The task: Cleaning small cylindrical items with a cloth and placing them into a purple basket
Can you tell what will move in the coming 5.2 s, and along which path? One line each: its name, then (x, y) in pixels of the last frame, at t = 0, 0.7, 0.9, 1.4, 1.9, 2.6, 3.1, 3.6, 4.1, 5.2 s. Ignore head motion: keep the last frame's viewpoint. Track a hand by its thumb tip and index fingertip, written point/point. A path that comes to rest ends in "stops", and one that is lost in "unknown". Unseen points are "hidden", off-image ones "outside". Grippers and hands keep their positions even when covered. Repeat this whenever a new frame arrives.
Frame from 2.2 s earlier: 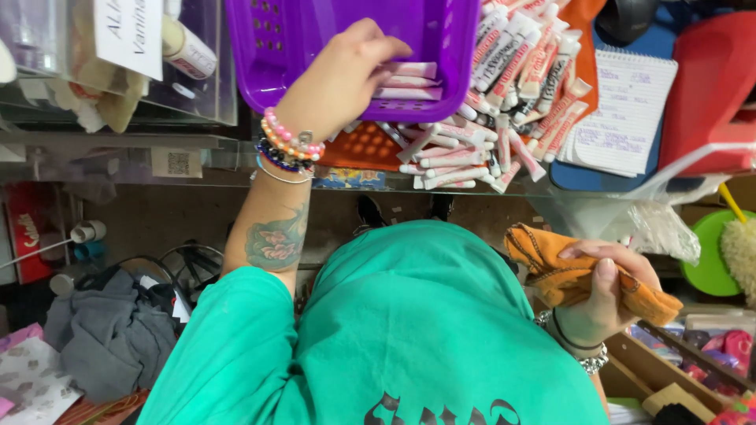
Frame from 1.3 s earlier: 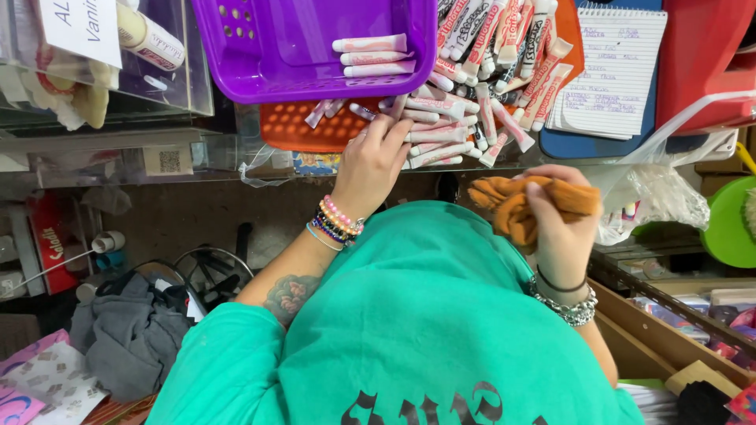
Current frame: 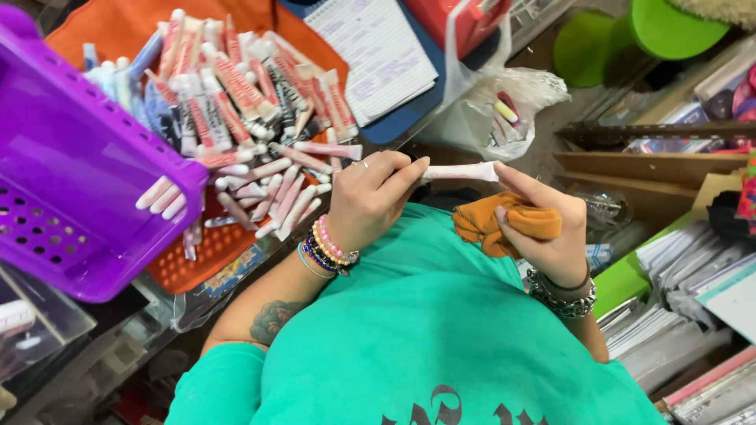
orange cloth: (502, 223) (528, 165) (541, 164) (563, 180) (604, 153) (388, 182) (400, 160) (432, 116) (425, 137) (329, 236)
small pink tube with white cap: (458, 172) (454, 146) (441, 154) (427, 185) (420, 211) (378, 171) (311, 230) (128, 187) (149, 181) (149, 181)
left hand: (415, 173)/(425, 163) (416, 154)/(421, 147) (401, 163)/(410, 152) (389, 190)/(395, 183) (389, 217)/(389, 204) (355, 198)/(368, 198) (309, 239)/(315, 232) (136, 193)/(138, 193) (137, 184)/(121, 180) (261, 284)/(261, 272)
right hand: (496, 211)/(497, 171) (521, 159)/(520, 109) (538, 156)/(537, 111) (568, 168)/(592, 87) (622, 128)/(606, 122) (355, 195)/(367, 160) (371, 143)/(387, 132) (408, 113)/(446, 82) (393, 138)/(418, 101) (320, 265)/(307, 218)

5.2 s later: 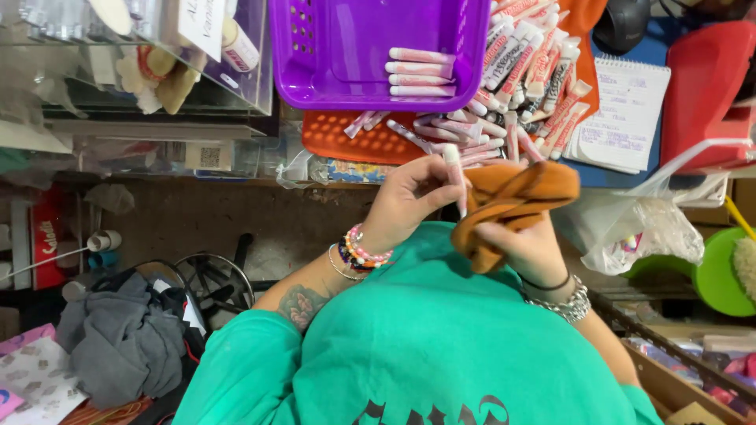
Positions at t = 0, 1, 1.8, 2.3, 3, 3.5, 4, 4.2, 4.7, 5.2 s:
orange cloth: (510, 207) (671, 274) (591, 215) (567, 211) (558, 240) (583, 172) (595, 161) (610, 152) (506, 162) (490, 208)
small pink tube with white cap: (455, 177) (600, 239) (591, 194) (568, 195) (429, 39) stops
small pink tube with white cap: hidden hidden hidden hidden hidden hidden hidden hidden (511, 169) (487, 191)
left hand: (471, 194)/(468, 186) (579, 230)/(591, 215) (572, 202)/(566, 198) (532, 195)/(532, 187) (392, 39)/(398, 32) (476, 169)/(480, 153) (461, 147)/(468, 122) (460, 147)/(473, 127) (520, 185)/(530, 171) (495, 196)/(492, 141)
right hand: (483, 220)/(499, 181) (667, 255)/(664, 242) (547, 187)/(579, 182) (528, 195)/(547, 195) (559, 218)/(572, 225) (625, 139)/(588, 131) (625, 140)/(589, 131) (651, 132)/(603, 108) (499, 159)/(501, 135) (481, 171)/(479, 168)

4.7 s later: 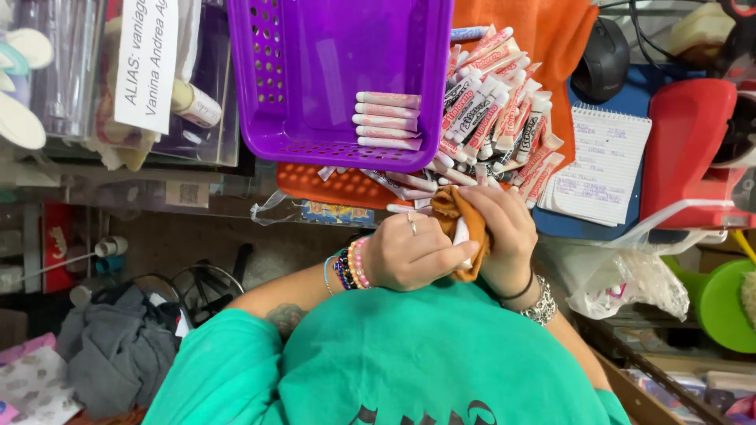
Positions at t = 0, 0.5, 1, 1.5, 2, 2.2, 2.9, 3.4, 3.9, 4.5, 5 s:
orange cloth: (461, 227) (441, 277) (484, 244) (540, 237) (540, 234) (560, 230) (523, 252) (482, 256) (471, 271) (597, 169) (604, 191)
small pink tube with white cap: (462, 238) (440, 257) (443, 221) (381, 77) (384, 87) stops
small pink tube with white cap: hidden hidden hidden hidden hidden hidden hidden (451, 215) (462, 236) (479, 242) (485, 256)
left hand: (464, 261)/(477, 245) (448, 261)/(443, 210) (421, 225)/(434, 210) (357, 92)/(348, 88) (360, 85)/(363, 64) (388, 166)/(383, 161) (389, 180)/(404, 165) (446, 238)/(443, 230) (468, 239)/(476, 212) (438, 226)/(452, 220) (478, 258)/(477, 253)
right hand: (453, 224)/(458, 198) (430, 240)/(431, 234) (481, 229)/(489, 219) (549, 211)/(556, 218) (542, 209)/(551, 208) (591, 213)/(564, 204) (547, 223)/(516, 217) (474, 243)/(489, 206) (452, 255)/(463, 240) (573, 188)/(613, 161) (476, 259)/(475, 249)

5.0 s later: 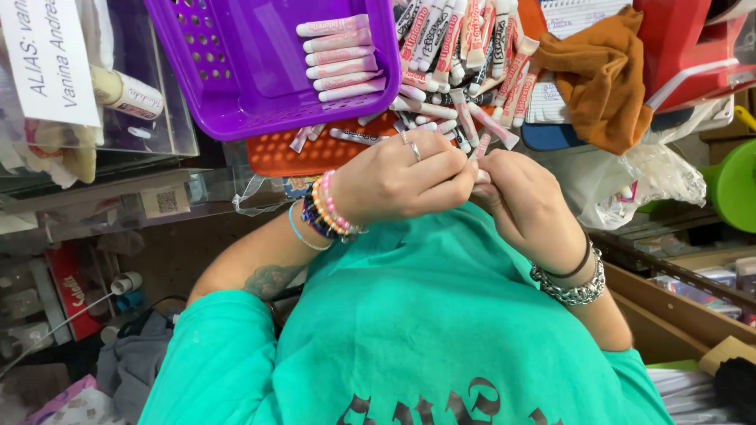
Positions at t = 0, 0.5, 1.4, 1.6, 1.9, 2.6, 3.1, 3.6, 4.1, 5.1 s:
small pink tube with white cap: (480, 177) (483, 179) (470, 173) (474, 172) (469, 172) (465, 174) (467, 187) (454, 178) (450, 173) (340, 66)
left hand: (470, 174)/(469, 173) (492, 192)/(471, 162) (438, 158)/(444, 153) (445, 167)/(451, 151) (447, 170)/(446, 153) (453, 163)/(445, 160) (449, 170)/(453, 160) (446, 167)/(444, 155) (438, 160)/(438, 154) (304, 58)/(305, 50)
right hand: (473, 186)/(470, 177) (478, 183)/(479, 173) (458, 177)/(461, 160) (460, 177)/(474, 157) (457, 171)/(471, 157) (471, 165)/(472, 162) (460, 188)/(450, 179) (459, 167)/(459, 154) (448, 177)/(448, 160) (467, 140)/(447, 126)

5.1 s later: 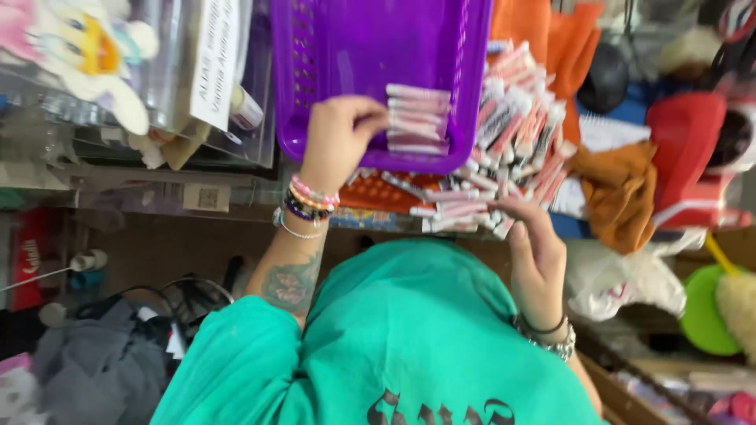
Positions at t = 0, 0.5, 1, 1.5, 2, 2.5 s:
small pink tube with white cap: (413, 128) (410, 145) (430, 147) stops
small pink tube with white cap: (451, 196) (451, 196) (451, 196) (476, 193) (513, 232) (514, 236)
left hand: (386, 113)/(389, 108) (386, 123)/(381, 120) (413, 124)/(399, 106) (469, 195)/(471, 184) (495, 229)/(503, 215) (490, 223)/(475, 227)
right hand: (520, 220)/(500, 202) (552, 195)/(543, 187) (565, 182)/(563, 176) (544, 206)/(540, 200) (535, 248)/(510, 221) (533, 246)/(507, 239)

